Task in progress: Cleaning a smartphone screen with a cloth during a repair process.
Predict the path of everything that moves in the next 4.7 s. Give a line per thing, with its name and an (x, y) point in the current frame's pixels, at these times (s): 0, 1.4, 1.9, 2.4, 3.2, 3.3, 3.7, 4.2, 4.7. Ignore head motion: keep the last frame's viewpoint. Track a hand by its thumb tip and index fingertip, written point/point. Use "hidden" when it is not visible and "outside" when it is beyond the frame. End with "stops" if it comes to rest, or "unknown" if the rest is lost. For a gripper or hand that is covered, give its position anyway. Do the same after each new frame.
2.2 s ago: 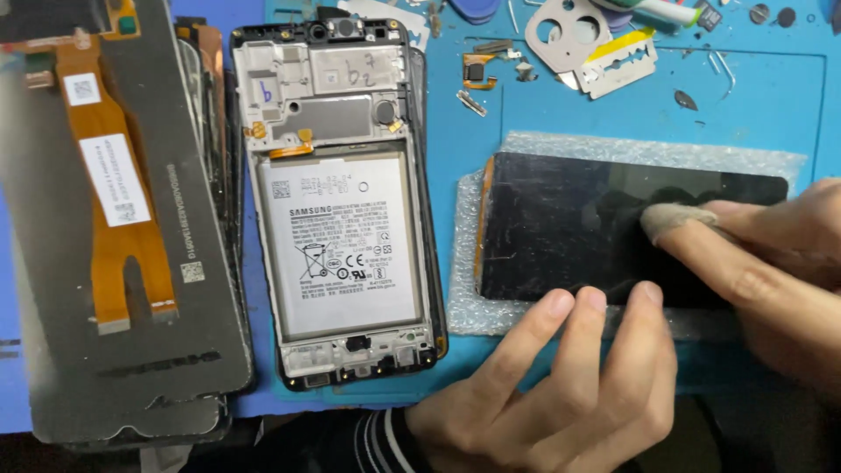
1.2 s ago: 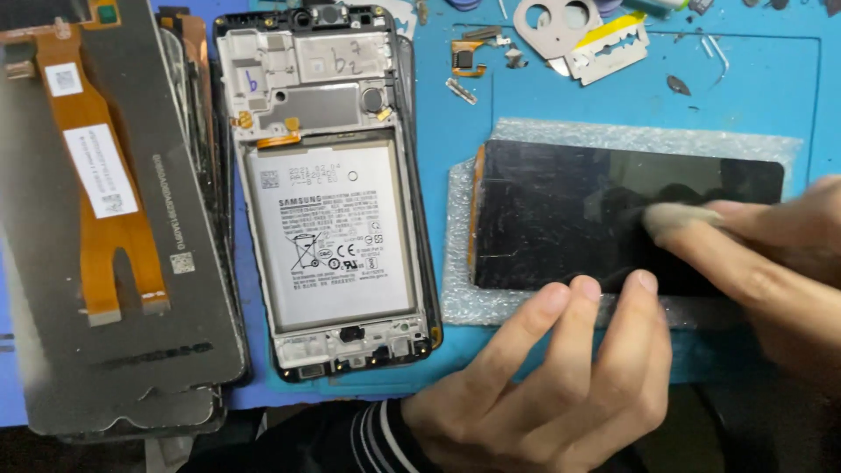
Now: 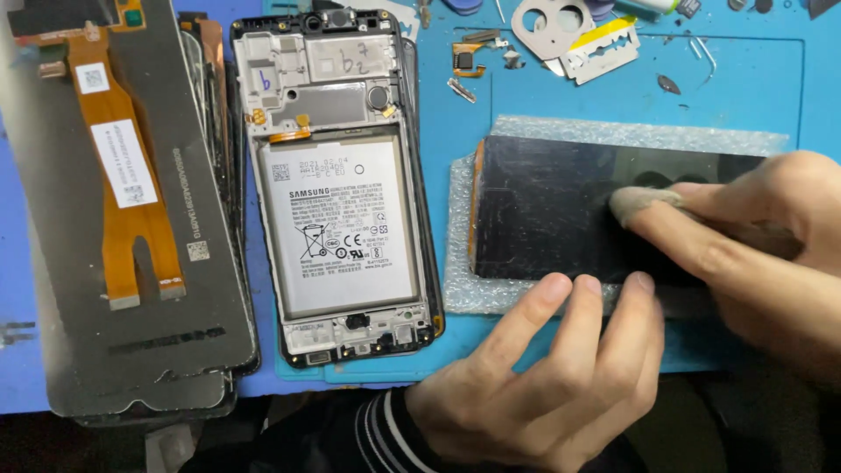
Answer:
small grey cleaning cloth: (639, 202) (625, 200) (641, 206) (639, 217) (673, 222) (667, 225) stops
right hand: (655, 253)/(619, 208) (689, 240)/(628, 207) (668, 264)/(621, 229) (718, 252)/(631, 224) (693, 206)/(635, 202) (695, 238)/(623, 220) (705, 259)/(646, 226) (680, 249)/(651, 206) (692, 258)/(618, 226)

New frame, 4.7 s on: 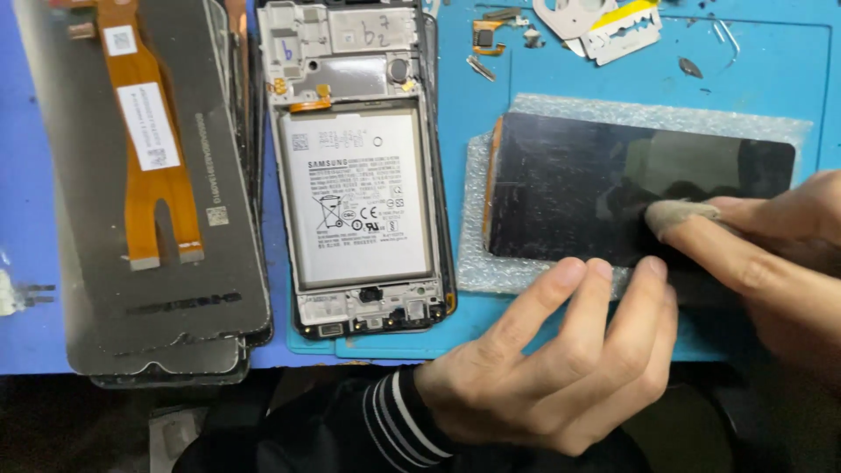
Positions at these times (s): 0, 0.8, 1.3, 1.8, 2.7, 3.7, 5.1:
small grey cleaning cloth: (675, 215) (665, 213) (666, 221) (643, 193) (686, 227) (676, 226) (673, 216)
left hand: (647, 339)/(662, 285) (649, 328)/(653, 290) (641, 331)/(654, 288) (636, 325)/(645, 283) (645, 337)/(655, 291) (645, 344)/(656, 289) (651, 324)/(653, 288)
right hand: (701, 243)/(626, 211) (719, 227)/(659, 210) (666, 250)/(624, 225) (691, 209)/(643, 189) (686, 249)/(635, 221) (676, 229)/(617, 207) (730, 257)/(667, 194)

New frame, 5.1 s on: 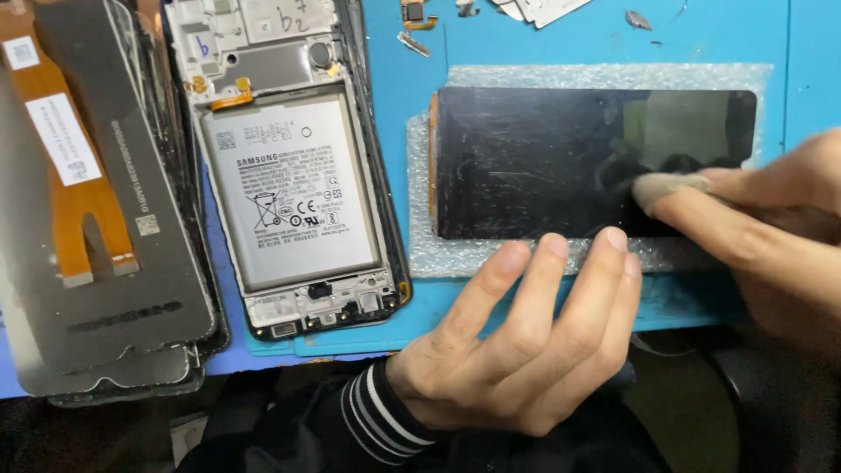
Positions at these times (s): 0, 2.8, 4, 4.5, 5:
small grey cleaning cloth: (664, 188) (709, 208) (710, 208) (700, 212) (704, 204)
left hand: (629, 299)/(631, 262) (762, 315)/(720, 134) (757, 324)/(737, 92) unknown
right hand: (726, 226)/(656, 165) (721, 277)/(695, 222) (725, 289)/(675, 217) (748, 291)/(698, 229) (754, 262)/(687, 210)

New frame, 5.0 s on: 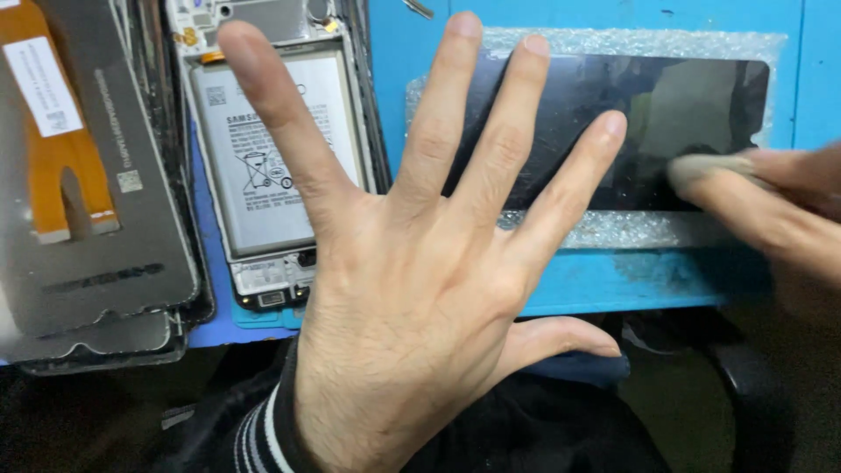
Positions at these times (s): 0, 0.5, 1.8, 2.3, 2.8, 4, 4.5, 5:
small grey cleaning cloth: (702, 169) (705, 174) (690, 165) (680, 151) (677, 152) (634, 153) (656, 174) (674, 191)
left hand: (758, 294)/outside (687, 329)/(707, 36) (604, 354)/(624, 100) outside/(619, 295) outside/(677, 339) (488, 106)/(481, 9) (495, 95)/(494, 4) (489, 118)/(490, 26)
right hand: (754, 232)/(683, 176) (725, 209)/(692, 164) (747, 222)/(682, 167) (716, 195)/(670, 155) (729, 214)/(659, 149) (677, 213)/(635, 143) unknown

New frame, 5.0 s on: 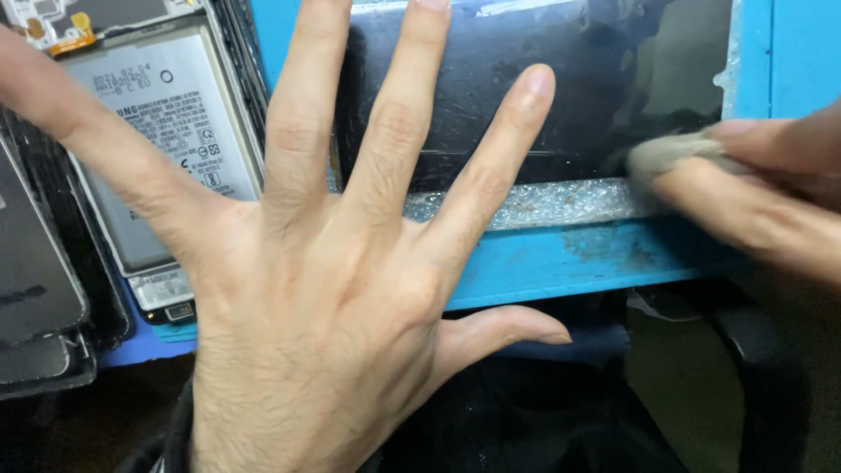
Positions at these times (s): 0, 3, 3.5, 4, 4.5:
small grey cleaning cloth: (670, 155) hidden (662, 98) (672, 114) (633, 104)
left hand: (462, 92)/outside (275, 268)/(271, 240) unknown

